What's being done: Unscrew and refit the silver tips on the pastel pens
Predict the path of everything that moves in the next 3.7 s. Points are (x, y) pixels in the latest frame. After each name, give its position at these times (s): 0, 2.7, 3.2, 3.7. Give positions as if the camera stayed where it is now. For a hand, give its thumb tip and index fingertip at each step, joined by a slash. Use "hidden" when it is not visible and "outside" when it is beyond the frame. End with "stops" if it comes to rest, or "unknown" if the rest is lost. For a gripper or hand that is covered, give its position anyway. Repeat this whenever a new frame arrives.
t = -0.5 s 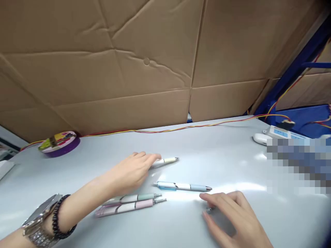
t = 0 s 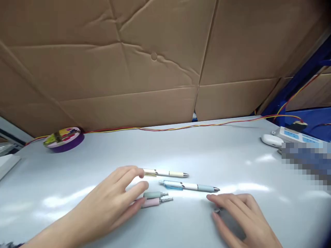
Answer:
pink and white pen: (148, 203) (144, 239) hidden hidden
silver pen tip: hidden (206, 222) (202, 231) (198, 240)
left hand: (139, 194)/(145, 192) outside unknown
right hand: (214, 216)/(208, 198) (212, 230)/(212, 232) unknown

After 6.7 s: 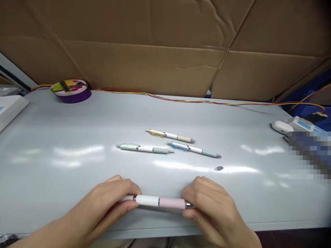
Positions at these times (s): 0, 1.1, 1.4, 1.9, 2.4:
silver pen tip: (189, 205) (186, 193) (186, 197) (187, 196) (187, 193)
left hand: (132, 200)/(137, 206) (135, 198)/(134, 209) (135, 195)/(129, 214) (134, 196)/(131, 212) (134, 197)/(135, 208)
right hand: (186, 209)/(185, 210) (188, 197)/(183, 194) (183, 195)/(188, 207) (182, 199)/(181, 196) (180, 200)/(183, 201)

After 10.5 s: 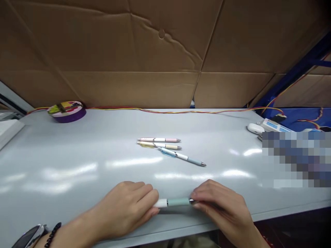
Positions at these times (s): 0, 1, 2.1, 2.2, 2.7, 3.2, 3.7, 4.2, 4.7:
green and white pen: (161, 203) (162, 203) (169, 210) (179, 212) (117, 149) (91, 131) (126, 127) (157, 148) (158, 152)
blue and white pen: (182, 156) (182, 156) (182, 156) (182, 156) (182, 156) (182, 156) (182, 156) (173, 167) (158, 157)
silver pen tip: (192, 201) (192, 201) hidden hidden (140, 180) (118, 148) (149, 143) (175, 160) (175, 154)
left hand: (158, 206)/(147, 211) (158, 205)/(148, 210) (164, 215)/(155, 209) (167, 218)/(166, 206) (95, 121)/(104, 123) (42, 94)/(44, 115) (107, 107)/(110, 113) (148, 138)/(150, 140) (156, 157)/(154, 134)
right hand: (196, 203)/(191, 201) (191, 203)/(192, 205) (197, 213)/(206, 222) (211, 212)/(214, 222) (206, 232)/(193, 200) (191, 216)/(183, 197) (197, 183)/(191, 168) (195, 180)/(184, 181) (165, 159)/(162, 138)

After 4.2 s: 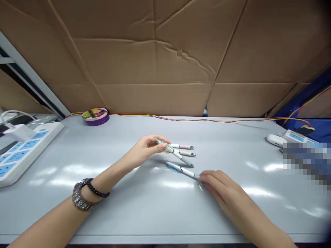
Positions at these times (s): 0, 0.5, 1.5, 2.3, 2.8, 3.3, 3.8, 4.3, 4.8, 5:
blue and white pen: (188, 172) (174, 161) (174, 160) (174, 160) (175, 161) (180, 167) stops
yellow and white pen: (177, 152) (173, 151) (171, 148) stops
silver pen tip: (192, 165) (191, 160) (191, 151) (191, 150) (191, 150) (191, 150) (191, 150) (191, 150) (191, 150) hidden
silver pen tip: hidden hidden (193, 156) (194, 156) hidden hidden hidden hidden hidden (190, 164)
left hand: (168, 143)/(169, 145) (173, 161)/(171, 139) (145, 132)/(150, 128) (167, 146)/(167, 136) (172, 163)/(171, 164) (180, 168)/(175, 175) (183, 169)/(180, 177) (182, 166)/(180, 174) (180, 165)/(185, 172) (180, 164)/(186, 165)
right hand: (211, 187)/(200, 188) (180, 164)/(177, 144) (195, 128)/(187, 124) (198, 131)/(191, 128) (191, 157)/(201, 171) (200, 163)/(201, 169) (191, 154)/(205, 168) (190, 156)/(199, 171) (190, 159)/(197, 171) (191, 163)/(192, 165)

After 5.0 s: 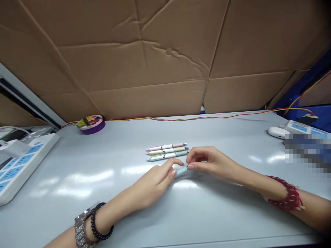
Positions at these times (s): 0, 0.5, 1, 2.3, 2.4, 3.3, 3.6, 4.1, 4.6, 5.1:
green and white pen: (169, 155) (169, 155) (169, 155) (169, 155) (169, 155) (177, 151) (179, 153) (180, 189) (172, 188) (173, 194)
blue and white pen: (176, 173) (175, 170) (172, 168) (171, 170) (170, 171) (164, 170) stops
silver pen tip: hidden hidden hidden hidden hidden (195, 143) (197, 142) (198, 175) (190, 176) hidden
silver pen tip: (188, 167) (192, 159) (190, 158) (188, 162) (188, 162) (199, 156) stops
left hand: (177, 168)/(184, 168) (175, 166)/(183, 164) (178, 167)/(189, 160) (176, 169)/(183, 159) (177, 169)/(180, 161) (172, 163)/(176, 155) (178, 169)/(181, 160) (182, 184)/(182, 184) (181, 183)/(179, 190) (185, 187)/(178, 193)
right hand: (189, 166)/(190, 168) (190, 166)/(189, 163) (190, 157)/(195, 164) (191, 161)/(188, 164) (191, 159)/(187, 160) (195, 140)/(198, 149) (193, 138)/(198, 147) (194, 164)/(211, 178) (188, 173)/(199, 182) (192, 179)/(200, 186)

